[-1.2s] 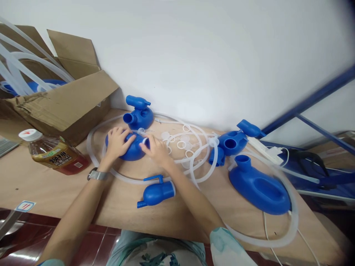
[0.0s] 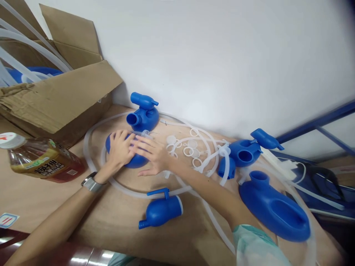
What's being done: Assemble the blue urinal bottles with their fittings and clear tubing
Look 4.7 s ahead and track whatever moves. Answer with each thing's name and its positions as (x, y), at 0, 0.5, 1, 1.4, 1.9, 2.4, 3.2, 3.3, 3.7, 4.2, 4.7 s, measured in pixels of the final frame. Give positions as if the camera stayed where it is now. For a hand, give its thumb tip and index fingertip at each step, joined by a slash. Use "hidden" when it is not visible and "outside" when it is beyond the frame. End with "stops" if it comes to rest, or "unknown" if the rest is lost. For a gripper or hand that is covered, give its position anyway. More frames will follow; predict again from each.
blue urinal bottle: (129, 152) (132, 154) (131, 158) (129, 158) (128, 158) (129, 158) (127, 159) stops
left hand: (138, 143)/(136, 140) (139, 140)/(136, 137) (136, 150)/(134, 137) (139, 153)/(133, 142) (140, 154)/(133, 142) (141, 153)/(131, 144) (143, 142)/(132, 147) (143, 146)/(133, 148) (142, 148)/(131, 149) unknown
right hand: (134, 175)/(129, 150) (146, 149)/(156, 129) (167, 174)/(167, 158) (165, 157)/(165, 138) (147, 163)/(153, 140) (144, 158)/(149, 135) (143, 158)/(147, 139) (144, 157)/(142, 141) (144, 156)/(141, 144) stops

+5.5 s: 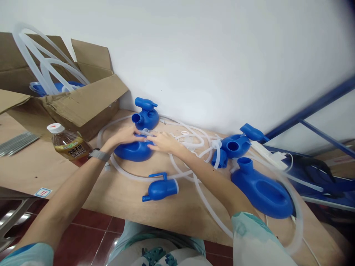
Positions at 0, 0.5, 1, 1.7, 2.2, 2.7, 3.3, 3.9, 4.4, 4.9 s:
clear tube with screw cap: (170, 120) (170, 119) (170, 119) (170, 119) (170, 119) (170, 119) (172, 120) (174, 118) (174, 119) (192, 90)
blue funnel receiver with handle: (163, 189) (163, 189) (163, 189) (163, 189) (163, 189) (163, 189) (161, 189) (173, 191) (169, 190) (183, 188)
right hand: (149, 146)/(146, 139) (149, 146)/(146, 138) (149, 146)/(147, 140) (148, 145)/(146, 139) (149, 144)/(149, 140) (149, 143)/(149, 138) (165, 199)/(159, 177) (179, 204)/(176, 178) (177, 200)/(176, 179) (190, 181)/(189, 168)

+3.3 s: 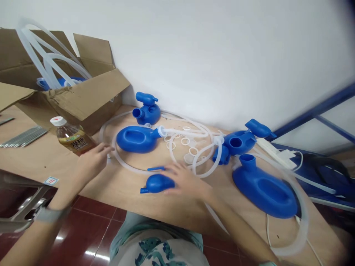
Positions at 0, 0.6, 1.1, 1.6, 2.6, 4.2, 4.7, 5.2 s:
clear tube with screw cap: (171, 115) (174, 112) (172, 113) (192, 83) (158, 104) (184, 96) (179, 93) (179, 95)
blue funnel receiver with handle: (159, 183) (170, 185) (167, 184) (179, 183) (176, 169) (185, 172) (182, 179) hidden
left hand: (105, 150)/(114, 147) (108, 128)/(109, 123) (161, 47)/(156, 53) (192, 174)/(202, 182) (179, 173)/(188, 150) (188, 183)/(180, 173) (175, 186)/(163, 175) unknown
right hand: (162, 193)/(158, 171) (176, 198)/(173, 173) (174, 193)/(174, 174) (187, 176)/(187, 163) (181, 167)/(181, 152) (239, 154)/(225, 163) (232, 158)/(221, 170) (237, 167)/(222, 177)

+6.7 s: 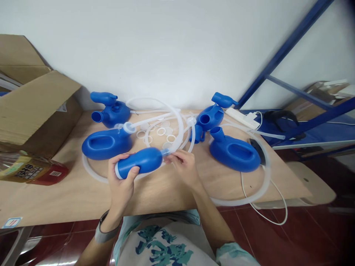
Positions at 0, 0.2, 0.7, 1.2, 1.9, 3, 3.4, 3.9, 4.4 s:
clear tube with screw cap: (136, 98) (135, 97) (136, 97) (136, 96) (176, 99) (149, 94) (148, 99) (145, 101) (146, 97)
blue funnel receiver with handle: (141, 162) (142, 163) (144, 162) (144, 163) (155, 183) (185, 157) (184, 155) (186, 152) (175, 161)
translucent round lid: hidden hidden hidden hidden (169, 146) (169, 146) (166, 144) (159, 152) (156, 162)
left hand: (137, 163)/(127, 157) (141, 166)/(127, 159) (142, 165)/(130, 158) (146, 168)/(131, 161) (144, 193)/(144, 174) (158, 152)/(161, 146) (168, 152)/(171, 148) (159, 158)/(160, 142) (161, 165)/(158, 151)
right hand: (168, 153)/(164, 161) (167, 153)/(162, 160) (169, 153)/(166, 162) (168, 155)/(166, 160) (234, 112)/(219, 109) (200, 151)/(195, 147) (201, 148)/(193, 144) (201, 146)/(192, 143) (188, 162)/(184, 151)

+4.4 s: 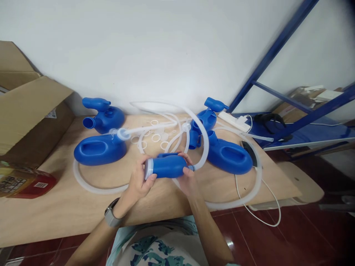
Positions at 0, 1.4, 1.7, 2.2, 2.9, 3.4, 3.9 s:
clear tube with screw cap: (139, 103) (133, 106) (130, 100) (131, 105) (137, 98) stops
blue funnel receiver with handle: (169, 166) (180, 171) (181, 174) (182, 176) (184, 180) (182, 180) (180, 181)
translucent round lid: (149, 169) (176, 173) (178, 182) (169, 188) (178, 192) (175, 193) (172, 193)
left hand: (155, 172)/(151, 157) (169, 183)/(179, 168) (159, 184)/(170, 171) (175, 199)/(171, 172) (153, 172)/(157, 160) (162, 175)/(161, 172) (157, 174)/(163, 170)
right hand: (182, 167)/(178, 156) (185, 161)/(173, 161) (188, 161)/(176, 162) (196, 167)/(187, 161) (195, 166)/(182, 164) (193, 166)/(182, 163) (192, 167)/(180, 164)

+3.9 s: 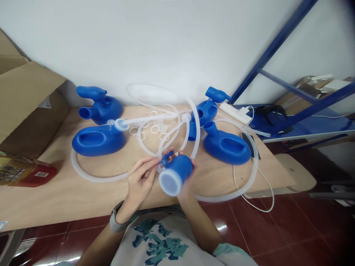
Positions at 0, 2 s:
clear tube with screw cap: (133, 86) (131, 107)
blue funnel receiver with handle: (179, 171) (82, 131)
left hand: (155, 164)/(162, 160) (89, 129)/(79, 130)
right hand: (190, 157)/(179, 155) (116, 136)/(112, 129)

